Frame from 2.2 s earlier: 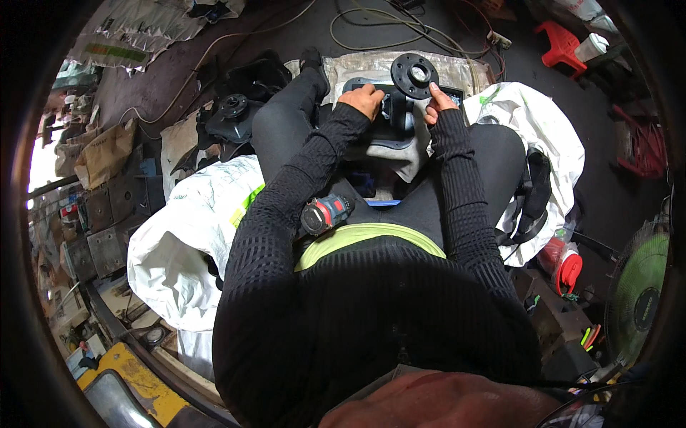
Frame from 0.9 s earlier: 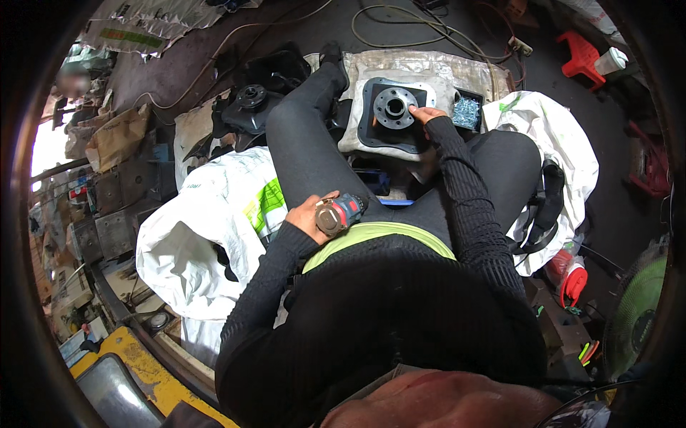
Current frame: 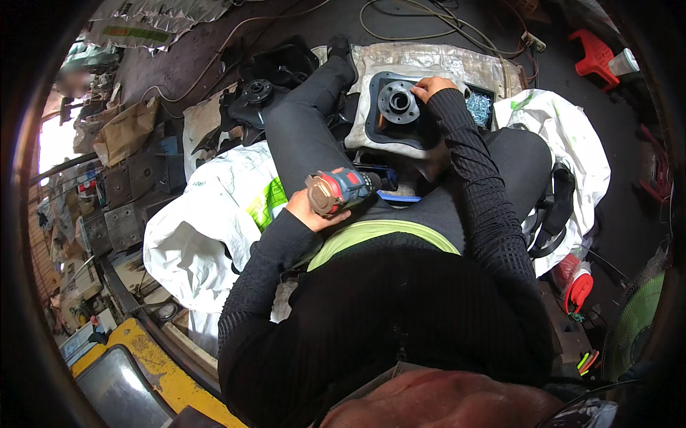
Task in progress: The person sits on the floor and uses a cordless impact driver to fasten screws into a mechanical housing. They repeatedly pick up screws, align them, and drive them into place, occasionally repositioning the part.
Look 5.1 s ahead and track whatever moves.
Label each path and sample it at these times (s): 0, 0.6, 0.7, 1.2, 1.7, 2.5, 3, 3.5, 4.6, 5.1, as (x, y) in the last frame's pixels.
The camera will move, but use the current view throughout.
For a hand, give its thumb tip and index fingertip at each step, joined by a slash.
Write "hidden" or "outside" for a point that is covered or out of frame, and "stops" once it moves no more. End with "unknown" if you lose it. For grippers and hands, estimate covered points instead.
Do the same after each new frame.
blue and red cordless drill: (341, 189) (346, 157) (346, 159) (332, 146) (331, 155) (323, 154) (326, 93) (337, 84) (338, 72) (348, 70)
handful of silver screws: hidden (432, 135) (431, 138) (424, 139) (424, 147) hidden hidden hidden hidden hidden
left hand: (347, 216)/(341, 178) (364, 193)/(364, 157) (365, 193)/(363, 158) (350, 186)/(343, 165) (345, 191)/(340, 172) (338, 184)/(342, 160) (342, 120)/(331, 90) (355, 106)/(356, 79) (353, 103)/(355, 74) (362, 97)/(362, 72)
right hand: (413, 89)/(420, 88) (433, 120)/(419, 100) (433, 120)/(416, 101) (421, 123)/(410, 119) (421, 128)/(398, 136) (422, 121)/(403, 133) (413, 105)/(417, 115) (412, 105)/(415, 115) (406, 100)/(410, 107) (410, 105)/(415, 116)

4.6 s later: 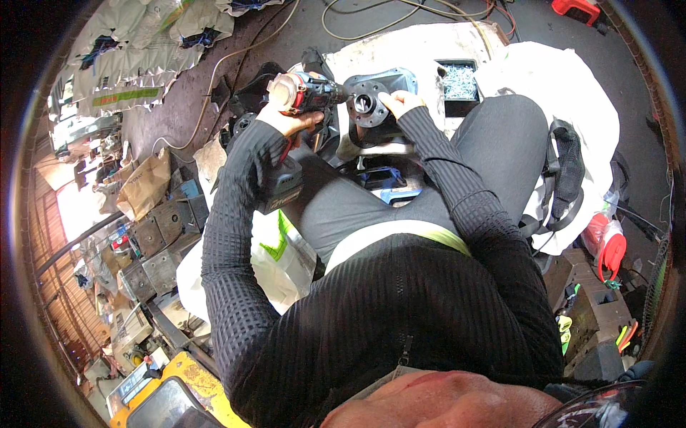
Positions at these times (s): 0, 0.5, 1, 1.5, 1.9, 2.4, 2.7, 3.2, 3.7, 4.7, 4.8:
blue and red cordless drill: (303, 94) (312, 87) (325, 96) (320, 138) (346, 169) (332, 163) (320, 166) (314, 171) (335, 129) (351, 121) (352, 124)
handful of silver screws: hidden hidden hidden hidden (422, 126) (409, 130) (404, 134) (406, 143) hidden hidden hidden
left hand: (319, 124)/(315, 93) (325, 115)/(322, 88) (334, 117)/(339, 92) (333, 166)/(328, 131) (363, 203)/(351, 170) (348, 193)/(344, 164) (339, 194)/(334, 166) (326, 207)/(320, 175) (342, 159)/(338, 127) (344, 146)/(339, 127) (356, 148)/(349, 126)
right hand: (380, 99)/(389, 103) (386, 102)/(397, 110) (391, 107)/(401, 114) (417, 93)/(405, 96) (431, 102)/(404, 98) (419, 110)/(397, 106) (400, 124)/(393, 116) (399, 125)/(384, 131) (397, 104)/(398, 109) (392, 108)/(391, 119) (391, 106)/(395, 114)

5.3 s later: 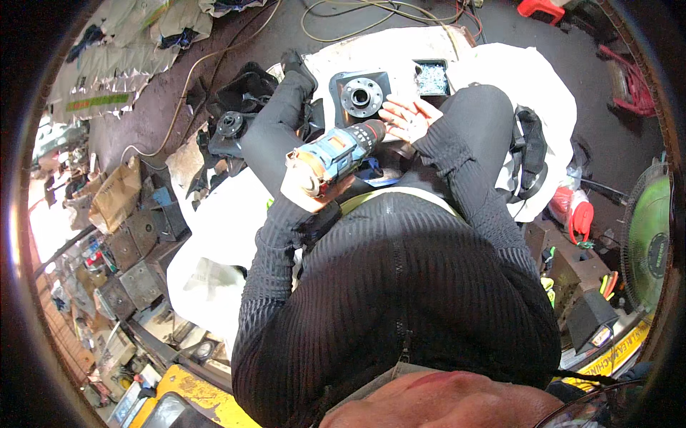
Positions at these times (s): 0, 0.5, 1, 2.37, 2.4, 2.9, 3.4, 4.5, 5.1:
blue and red cordless drill: (334, 155) (311, 153) (316, 160) (315, 128) (315, 128) (317, 125) (325, 121) (332, 155) (325, 153)
handful of silver screws: (411, 121) (384, 128) (384, 129) hidden hidden hidden hidden (401, 115) (395, 130)
left hand: (347, 181)/(340, 147) (326, 183)/(312, 147) (330, 184)/(325, 153) (322, 150)/(315, 127) (323, 151)/(317, 126) (325, 137)/(324, 123) (332, 137)/(330, 117) (340, 180)/(339, 168) (336, 180)/(336, 150)
right hand: (417, 99)/(389, 99) (377, 110)/(364, 112) (381, 107)/(373, 108) (391, 106)/(387, 110) (390, 105)/(387, 110) (375, 102)/(378, 107) (377, 101)/(381, 106) (406, 97)/(390, 95) (391, 114)/(386, 116)

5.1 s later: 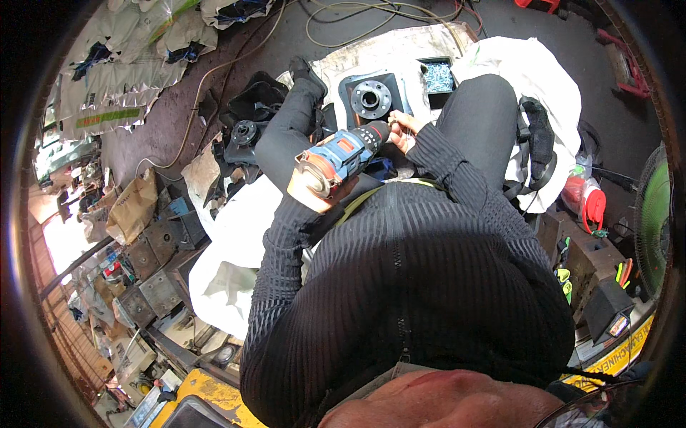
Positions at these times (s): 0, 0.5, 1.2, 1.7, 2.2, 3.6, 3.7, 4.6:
blue and red cordless drill: (339, 157) (335, 128) (344, 96) (339, 106) (358, 90) (352, 193) stops
black round flange with holes: (371, 100) (371, 100) (371, 102) (371, 104) (374, 99) (226, 165) hidden hidden
black square horn housing: (371, 104) (371, 104) (373, 103) (373, 104) (374, 102) (235, 163) hidden hidden
left hand: (351, 182)/(348, 153) (346, 148)/(342, 126) (338, 112)/(341, 96) (335, 124)/(335, 112) (366, 111)/(351, 88) (242, 155)/(221, 158) (210, 218)/(210, 206) (147, 305)/(144, 295)
right hand: (399, 115)/(395, 118) (402, 106)/(398, 112) (380, 108)/(385, 113) (379, 112)/(383, 119) (383, 101)/(390, 105) (425, 86)/(421, 89) (430, 87)/(423, 89) (548, 134)/(541, 143)

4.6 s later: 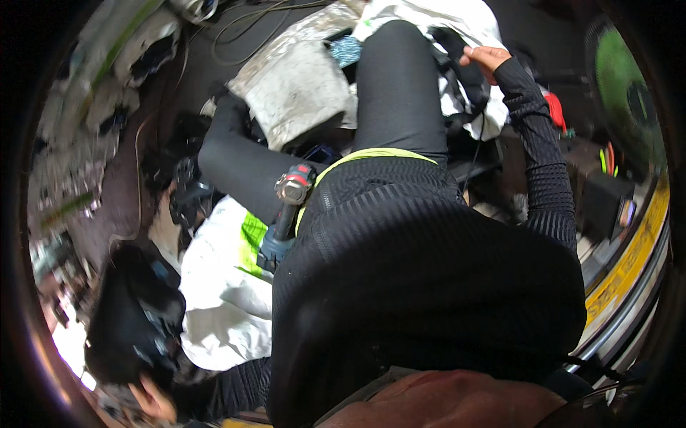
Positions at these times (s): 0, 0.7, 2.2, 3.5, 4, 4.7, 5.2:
blue and red cordless drill: (292, 195) (292, 195) (292, 195) (292, 195) (292, 195) (292, 195) (268, 177)
black square horn housing: (134, 316) (277, 95) (281, 91) (282, 95) (278, 100) (275, 93) (275, 93)
black round flange with holes: hidden hidden hidden (493, 170) (272, 91) stops
handful of silver screws: hidden hidden hidden hidden hidden (339, 89) (320, 88)
left hand: (141, 363)/(136, 354) (266, 114)/(253, 111) (274, 120)/(255, 104) (271, 120)/(253, 111) (262, 95)/(259, 90) (262, 186)/(258, 166) (279, 206)/(264, 185)
right hand: (469, 52)/(466, 65) (444, 142)/(454, 145) (436, 141)/(441, 142) (505, 139)/(502, 134) (300, 83)/(283, 73) (330, 86)/(321, 76) (318, 90)/(304, 77)

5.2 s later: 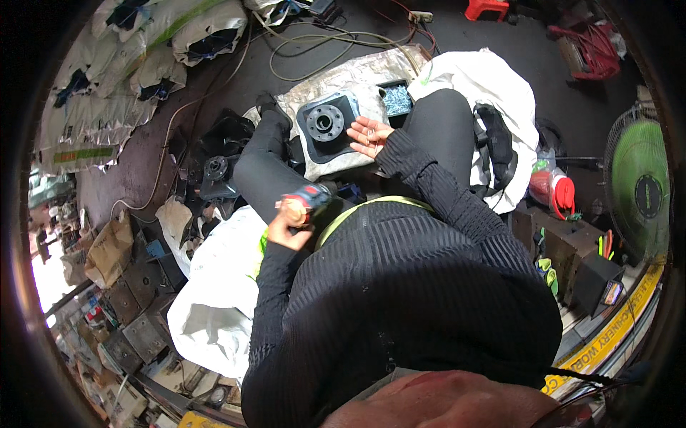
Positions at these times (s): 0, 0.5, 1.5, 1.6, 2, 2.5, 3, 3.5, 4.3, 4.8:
blue and red cordless drill: (305, 204) (305, 196) (310, 193) (297, 192) (271, 163) (274, 161) (274, 131) (274, 125) (278, 124) (289, 117)
handful of silver screws: (371, 136) (354, 131) (343, 139) (345, 141) hidden hidden hidden hidden hidden hidden
left hand: (308, 232)/(300, 210) (283, 169)/(303, 171) (324, 212)/(301, 169) (310, 194)/(299, 169) (282, 177)/(279, 156) (283, 173)/(282, 156) (287, 150)/(286, 124) (288, 145)/(283, 144) (287, 146)/(284, 133) (288, 140)/(294, 118)
right hand: (369, 137)/(358, 120) (353, 122)/(349, 108) (344, 126)/(333, 125) (349, 125)/(339, 126) (334, 123)/(343, 127) (337, 123)/(344, 130) (334, 124)/(342, 136) (331, 125)/(339, 135) (333, 127)/(340, 137) (335, 137)/(346, 145)

